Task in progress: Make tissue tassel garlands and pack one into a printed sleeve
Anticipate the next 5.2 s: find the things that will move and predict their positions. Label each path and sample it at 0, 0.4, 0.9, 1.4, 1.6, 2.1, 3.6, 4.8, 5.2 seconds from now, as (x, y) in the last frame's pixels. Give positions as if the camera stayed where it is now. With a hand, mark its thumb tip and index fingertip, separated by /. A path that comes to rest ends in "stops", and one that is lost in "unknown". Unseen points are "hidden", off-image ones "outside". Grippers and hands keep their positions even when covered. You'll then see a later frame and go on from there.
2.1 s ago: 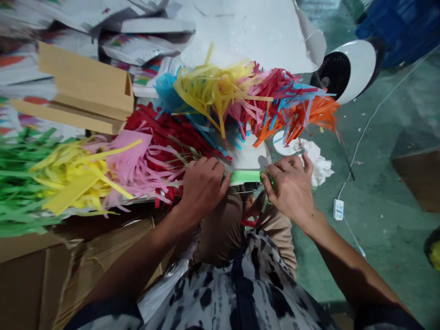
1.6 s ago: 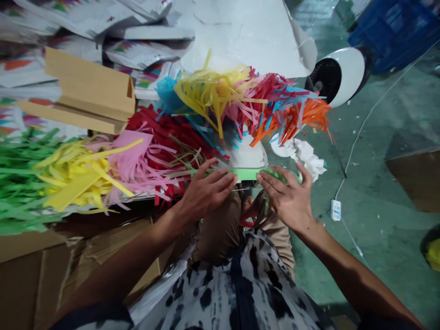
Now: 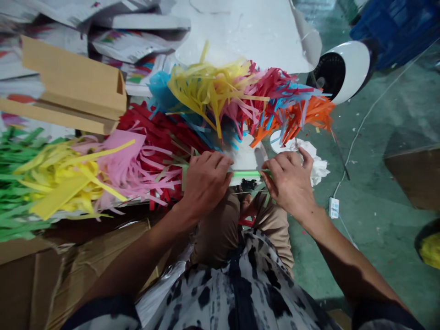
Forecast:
green tissue tassel: (245, 175) (243, 175) (247, 174) (244, 172) (246, 171) (249, 180) (226, 237) (170, 205) (156, 216)
left hand: (234, 172)/(233, 165) (214, 178)/(225, 180) (241, 174)/(237, 177) (236, 171)/(231, 171) (232, 168)/(227, 167) (232, 186)/(242, 181) (239, 194)/(235, 193) (179, 180)/(176, 187) (160, 183)/(166, 194)
right hand: (264, 171)/(263, 171) (275, 182)/(261, 180) (259, 177)/(254, 175) (256, 168)/(260, 171) (258, 166)/(263, 169) (262, 176)/(263, 175) (241, 199)/(227, 184) unknown

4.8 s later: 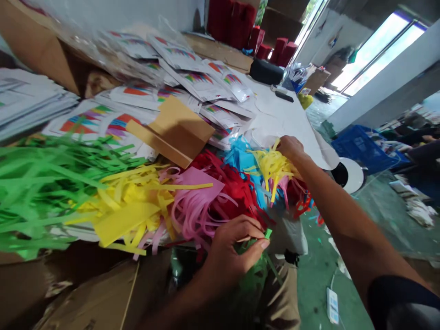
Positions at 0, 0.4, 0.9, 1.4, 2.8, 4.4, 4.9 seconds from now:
green tissue tassel: (257, 268) (261, 286) (277, 294) (309, 292) (323, 294) hidden hidden
left hand: (268, 241)/(267, 249) (269, 245)/(265, 256) (289, 252)/(280, 246) (323, 276)/(331, 280) (335, 291)/(330, 279) (127, 181)/(105, 145) outside

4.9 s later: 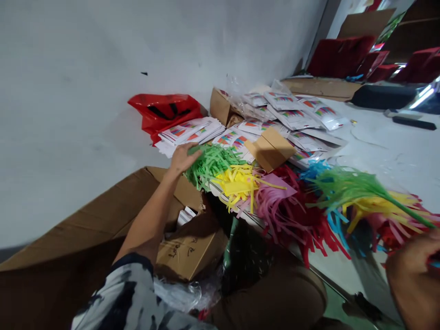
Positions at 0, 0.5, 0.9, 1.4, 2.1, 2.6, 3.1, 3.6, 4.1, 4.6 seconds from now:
green tissue tassel: (210, 158) (208, 143) (215, 120) (242, 124) (237, 110) (276, 199) (303, 187) (348, 262) outside outside
left hand: (200, 152)/(198, 144) (192, 118)/(194, 117) (219, 84)/(219, 84) (251, 59)/(252, 64) (263, 48)/(268, 44) (276, 226)/(303, 224) (212, 170)/(216, 160) (260, 197)/(269, 190) outside outside

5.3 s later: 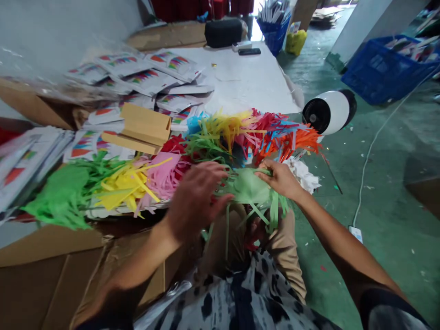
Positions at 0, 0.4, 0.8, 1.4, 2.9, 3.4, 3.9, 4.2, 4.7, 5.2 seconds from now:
green tissue tassel: (250, 188) (252, 189) (256, 187) (249, 182) (252, 179) (246, 182) (254, 180) (252, 190) stops
left hand: (232, 193)/(228, 176) (243, 215)/(232, 205) (251, 208)/(259, 189) (240, 192)/(241, 190) (246, 193)/(257, 189) (208, 180)/(211, 184) (247, 189)/(252, 185) (244, 199)/(249, 195) (237, 187)/(232, 189) (237, 184)/(233, 183)
right hand: (256, 173)/(261, 174) (259, 174)/(259, 170) (260, 170)/(259, 165) (261, 189)/(260, 193) (271, 193)/(260, 182) (266, 193)/(258, 184) (267, 188)/(262, 184) (263, 195)/(256, 193) (266, 189)/(268, 192) (264, 189)/(262, 186)

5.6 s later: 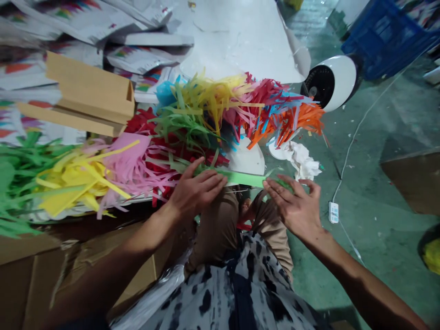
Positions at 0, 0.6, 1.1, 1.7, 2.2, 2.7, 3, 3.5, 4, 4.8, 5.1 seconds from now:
green tissue tassel: (245, 179) (244, 181) (245, 185) (243, 184) (242, 185) (244, 184) (242, 184) (246, 188) (244, 188) (243, 188) (243, 193)
left hand: (218, 188)/(229, 184) (231, 193)/(240, 187) (232, 191)/(237, 186) (228, 188)/(226, 188) (225, 183)/(222, 184) unknown
right hand: (278, 194)/(262, 181) (257, 192)/(248, 184) (259, 191)/(252, 181) (258, 188)/(258, 187) (259, 183)/(259, 184) (260, 189)/(249, 186) (272, 194)/(258, 188) (257, 192)/(249, 189) (258, 188)/(256, 190) (256, 194)/(245, 189) (253, 194)/(246, 194)

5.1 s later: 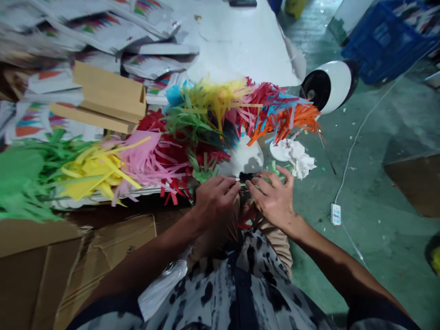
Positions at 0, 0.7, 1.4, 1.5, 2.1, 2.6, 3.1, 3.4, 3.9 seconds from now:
green tissue tassel: (243, 184) (233, 224) (201, 192) (183, 192) (169, 190) (174, 182) (173, 195) (192, 199) (211, 208)
left hand: (239, 189)/(242, 187) (257, 212)/(243, 210) (160, 152)/(162, 157) (139, 151)/(145, 159) (175, 164)/(177, 173) (177, 163)/(181, 174) (182, 174)/(184, 177) (209, 187)/(207, 190) (229, 201)/(227, 205)
right hand: (252, 185)/(245, 185) (264, 193)/(250, 198) (223, 204)/(220, 207) (225, 203)/(218, 198) (207, 72)/(211, 78) (225, 87)/(225, 86) (210, 115)/(207, 116) (215, 174)/(214, 174) (240, 191)/(234, 194)

